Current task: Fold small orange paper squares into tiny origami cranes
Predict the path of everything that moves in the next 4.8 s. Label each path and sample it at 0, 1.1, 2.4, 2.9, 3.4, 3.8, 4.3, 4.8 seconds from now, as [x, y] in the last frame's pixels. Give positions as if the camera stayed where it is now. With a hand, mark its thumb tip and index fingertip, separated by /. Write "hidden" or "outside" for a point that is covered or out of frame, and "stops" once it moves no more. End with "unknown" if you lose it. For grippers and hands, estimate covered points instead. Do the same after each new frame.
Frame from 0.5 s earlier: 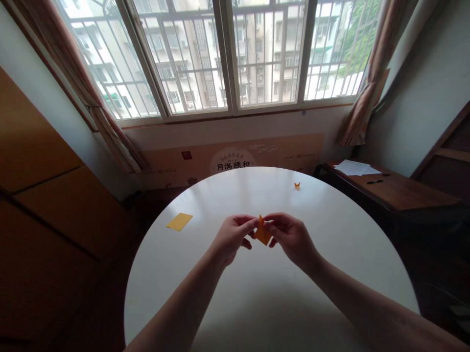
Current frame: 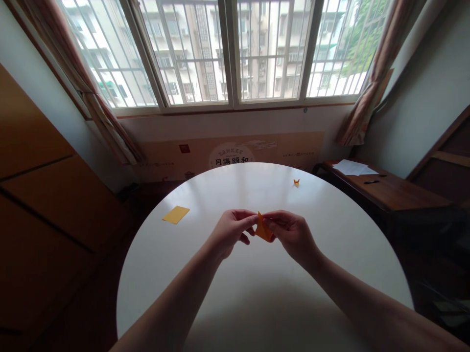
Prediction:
partly folded orange origami paper: [264, 229] [259, 224] [266, 225] [270, 222] [280, 217] [267, 239] [268, 263] [266, 258]
left hand: [263, 217]/[262, 222] [258, 217]/[258, 221] [264, 226]/[262, 228] [265, 232]/[263, 232] [257, 219]/[253, 221] [239, 209]/[238, 213] [238, 216]/[240, 216] [260, 295]/[268, 265]
right hand: [265, 222]/[262, 220] [256, 229]/[258, 217] [261, 222]/[261, 227] [268, 217]/[267, 222] [276, 208]/[275, 213] [260, 240]/[261, 233] [276, 259]/[266, 237] [271, 263]/[268, 266]

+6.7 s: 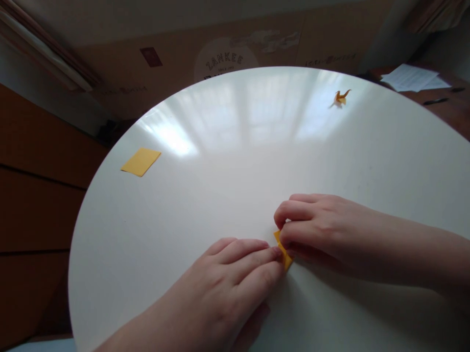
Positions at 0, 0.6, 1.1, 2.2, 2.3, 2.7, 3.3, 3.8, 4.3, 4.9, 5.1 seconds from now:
partly folded orange origami paper: [283, 250] [284, 249] [286, 248] [281, 240] [281, 240] [284, 248] [289, 255] [294, 271] [292, 276] [290, 281] [290, 283]
left hand: [271, 294]/[294, 271] [268, 287]/[298, 263] [276, 291]/[301, 268] [293, 317]/[298, 269] [292, 312]/[296, 268] [297, 320]/[288, 280] [282, 304]/[296, 285] [282, 307]/[288, 264] [279, 299]/[288, 268] [277, 302]/[286, 294] [279, 308]/[283, 299]
right hand: [289, 247]/[292, 257] [289, 247]/[292, 256] [289, 246]/[294, 255] [289, 246]/[296, 255] [289, 245]/[298, 256] [289, 245]/[297, 255] [292, 246]/[314, 261] [302, 244]/[296, 255] [300, 257]/[290, 270] [300, 251]/[279, 251] [297, 257]/[282, 262]

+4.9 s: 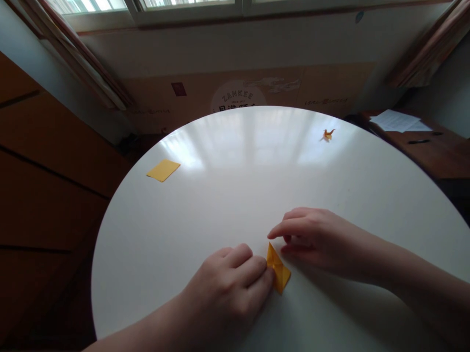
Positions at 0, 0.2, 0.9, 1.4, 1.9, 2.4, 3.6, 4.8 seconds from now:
partly folded orange origami paper: [278, 269] [277, 273] [277, 262] [278, 262] [277, 261] [276, 260] [277, 259] [263, 266]
left hand: [266, 282]/[274, 280] [267, 288]/[271, 283] [269, 278]/[282, 270] [268, 279]/[282, 271] [266, 282]/[284, 268] [264, 284]/[283, 265] [266, 280]/[284, 266] [225, 216]/[235, 213]
right hand: [287, 249]/[271, 247] [285, 254]/[273, 256] [290, 262]/[285, 270] [288, 258]/[283, 266] [287, 256]/[283, 266] [287, 256]/[283, 265] [285, 249]/[273, 241] [275, 214]/[276, 214]

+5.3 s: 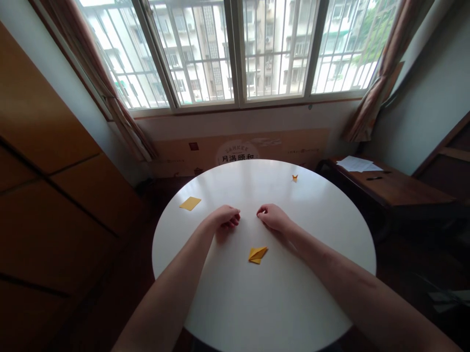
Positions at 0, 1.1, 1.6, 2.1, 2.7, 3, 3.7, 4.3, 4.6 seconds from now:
partly folded orange origami paper: [257, 254] [256, 256] [256, 256] [253, 246] [253, 243] [253, 242] [255, 217] [253, 210] [256, 214]
right hand: [255, 217]/[257, 216] [260, 262]/[248, 252] [260, 262]/[250, 255] [257, 248]/[250, 243] [257, 244]/[251, 241] [259, 242]/[254, 241] [256, 211]/[256, 207] [254, 209]/[254, 213] [256, 212]/[256, 215]

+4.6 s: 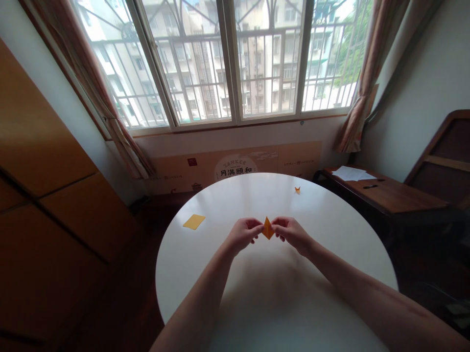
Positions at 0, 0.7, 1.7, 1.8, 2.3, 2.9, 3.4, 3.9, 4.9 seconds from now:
partly folded orange origami paper: [267, 229] [263, 220] [263, 225] [263, 223] [267, 230] [267, 230] [263, 228] [265, 238] [266, 257]
left hand: [265, 228]/[265, 232] [262, 218]/[261, 222] [268, 227]/[266, 229] [266, 226]/[265, 228] [267, 231]/[266, 224] [267, 228]/[266, 234] [262, 224]/[260, 219] [265, 233]/[265, 221] [256, 249]/[261, 251]
right hand: [269, 227]/[269, 231] [271, 220]/[268, 220] [272, 229]/[269, 232] [275, 228]/[270, 228] [268, 226]/[267, 227] [267, 229]/[268, 225] [269, 223]/[265, 220] [268, 236]/[266, 233] [273, 263]/[271, 262]

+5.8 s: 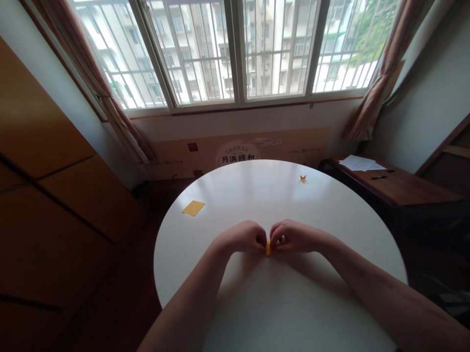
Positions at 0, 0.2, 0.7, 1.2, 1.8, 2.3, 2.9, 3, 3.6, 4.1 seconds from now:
partly folded orange origami paper: [268, 249] [268, 251] [269, 251] [273, 248] [275, 238] stops
left hand: [265, 252]/[266, 251] [265, 252]/[267, 252] [264, 251]/[269, 250] [268, 245]/[278, 251] [266, 249]/[276, 254] [268, 255]/[284, 246] stops
right hand: [275, 252]/[269, 253] [274, 251]/[270, 252] [275, 252]/[271, 251] [281, 247]/[276, 249] [282, 241]/[277, 243] [281, 239]/[279, 242] stops

